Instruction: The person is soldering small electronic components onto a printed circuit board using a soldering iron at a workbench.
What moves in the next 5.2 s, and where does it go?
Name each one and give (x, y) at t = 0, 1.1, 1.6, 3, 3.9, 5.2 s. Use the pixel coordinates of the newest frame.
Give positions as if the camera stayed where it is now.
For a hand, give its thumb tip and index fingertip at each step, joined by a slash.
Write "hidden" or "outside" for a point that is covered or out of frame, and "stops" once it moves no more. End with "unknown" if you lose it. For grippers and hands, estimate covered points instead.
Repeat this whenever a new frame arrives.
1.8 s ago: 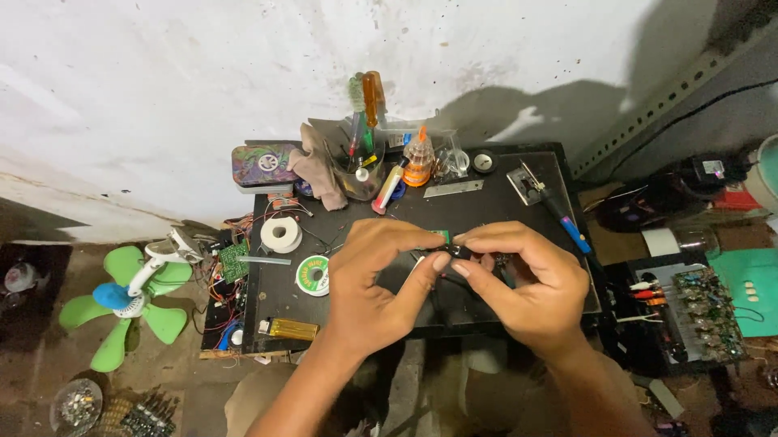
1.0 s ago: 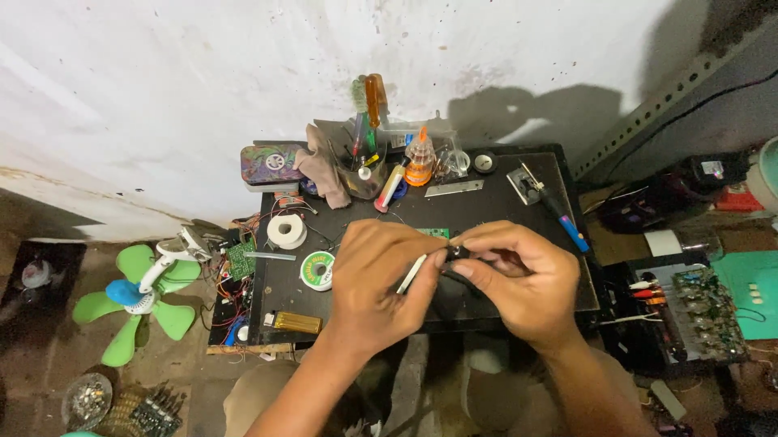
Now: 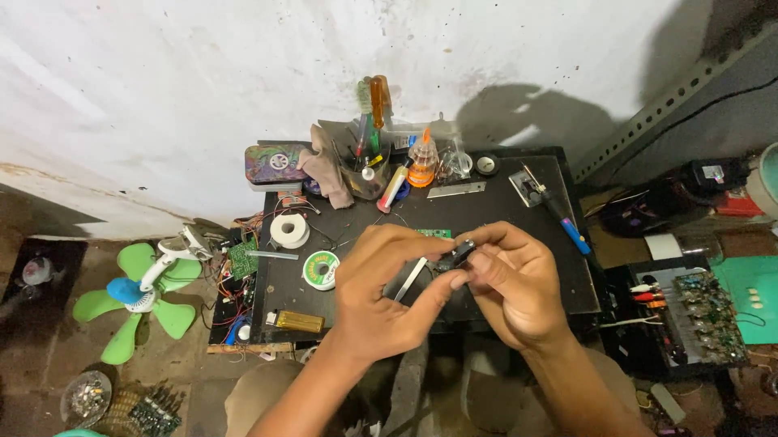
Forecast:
small black electronic component: (455, 256) (457, 258) (447, 260) (456, 227) (446, 240) (429, 208)
left hand: (463, 268)/(453, 247) (441, 258)/(451, 255) (434, 254)/(447, 255) (443, 226)/(442, 207) (438, 225)/(448, 219) (422, 216)/(421, 196)
right hand: (475, 258)/(469, 246) (469, 257)/(474, 240) (453, 260)/(461, 240) (464, 237)/(469, 223) (453, 247)/(464, 242) (574, 193)/(535, 200)

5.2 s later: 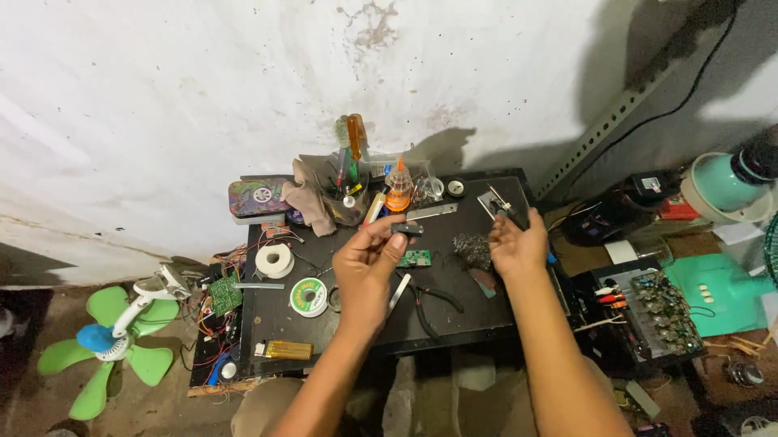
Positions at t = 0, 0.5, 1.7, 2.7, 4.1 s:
small black electronic component: (407, 228) (412, 235) (375, 229) (379, 231) (384, 233)
blue-handled soldering iron: (521, 222) (525, 223) (502, 264) (501, 264) (509, 259)
left hand: (402, 235)/(400, 218) (409, 240)/(405, 223) (372, 233)/(371, 217) (378, 235)/(375, 218) (382, 236)/(379, 221)
right hand: (536, 208)/(503, 216) (537, 222)/(514, 219) (495, 267)/(483, 250) (491, 267)/(481, 249) (503, 262)/(492, 242)

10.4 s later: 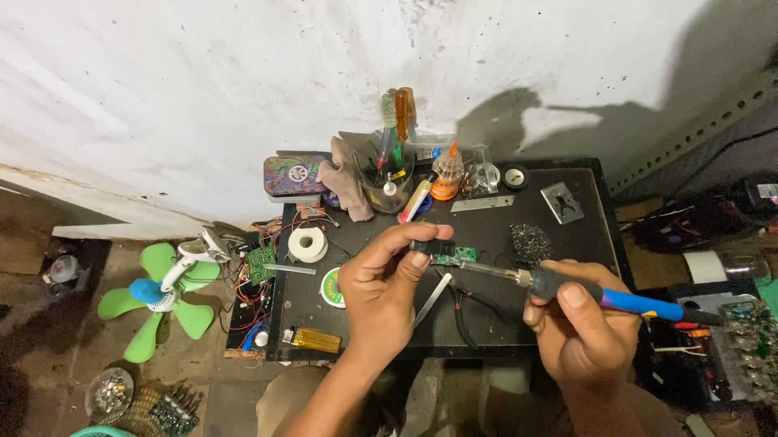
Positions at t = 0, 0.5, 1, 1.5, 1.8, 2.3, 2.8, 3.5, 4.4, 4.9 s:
blue-handled soldering iron: (576, 290) (577, 289) (580, 291) (578, 291) (576, 290) (577, 291) (577, 290) (579, 288) (578, 289) (601, 283)
right hand: (568, 291)/(552, 270) (569, 291)/(550, 268) (573, 292)/(553, 269) (570, 291)/(548, 269) (568, 294)/(547, 268) (569, 293)/(552, 270) (570, 292)/(547, 268) (572, 290)/(551, 266) (569, 290)/(547, 268) (602, 282)/(576, 264)

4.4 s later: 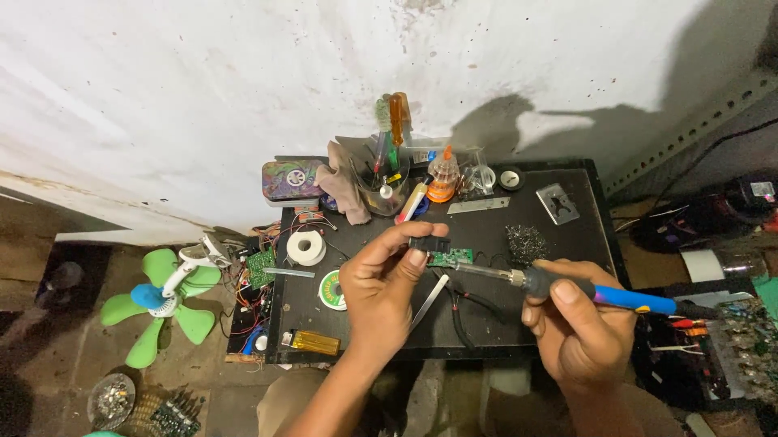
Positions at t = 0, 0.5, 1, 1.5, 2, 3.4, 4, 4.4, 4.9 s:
small black electronic component: (429, 244) (431, 242) (433, 243) (441, 251) (446, 254) stops
blue-handled soldering iron: (570, 288) (592, 281) (596, 279) (590, 291) stops
left hand: (423, 249)/(429, 230) (426, 250)/(431, 230) (427, 252)/(431, 227) (438, 258)/(434, 237) (445, 262)/(435, 241) stops
right hand: (561, 289)/(540, 268) (593, 280)/(568, 263) (595, 277)/(569, 258) (581, 294)/(564, 269) (573, 297)/(558, 269) (575, 295)/(561, 271) stops

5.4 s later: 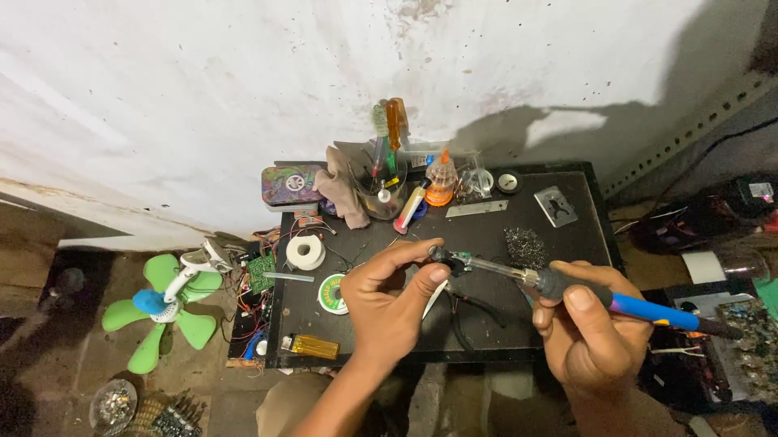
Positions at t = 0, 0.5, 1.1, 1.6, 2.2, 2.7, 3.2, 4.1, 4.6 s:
small black electronic component: (446, 259) (446, 258) (446, 256) (431, 242) hidden hidden hidden hidden (473, 218)
blue-handled soldering iron: (586, 294) (589, 291) (588, 293) (626, 267) (630, 246) (601, 244) (572, 233) (647, 221) (636, 245)
steel wool ball: (524, 246) (524, 246) (524, 246) (524, 246) (533, 250) (529, 245) (495, 242) stops
left hand: (444, 266)/(434, 246) (443, 265)/(437, 247) (442, 264)/(435, 245) (428, 245)/(428, 231) (515, 275)/(516, 260) (511, 273)/(508, 266) (483, 220)/(480, 206) (473, 224)/(474, 211) (476, 225)/(467, 209)
right hand: (575, 295)/(556, 272) (579, 289)/(561, 264) (579, 293)/(558, 270) (609, 255)/(596, 247) (605, 240)/(606, 246) (578, 238)/(579, 244) (545, 230)/(544, 231) (613, 210)/(611, 212) (618, 230)/(599, 217)

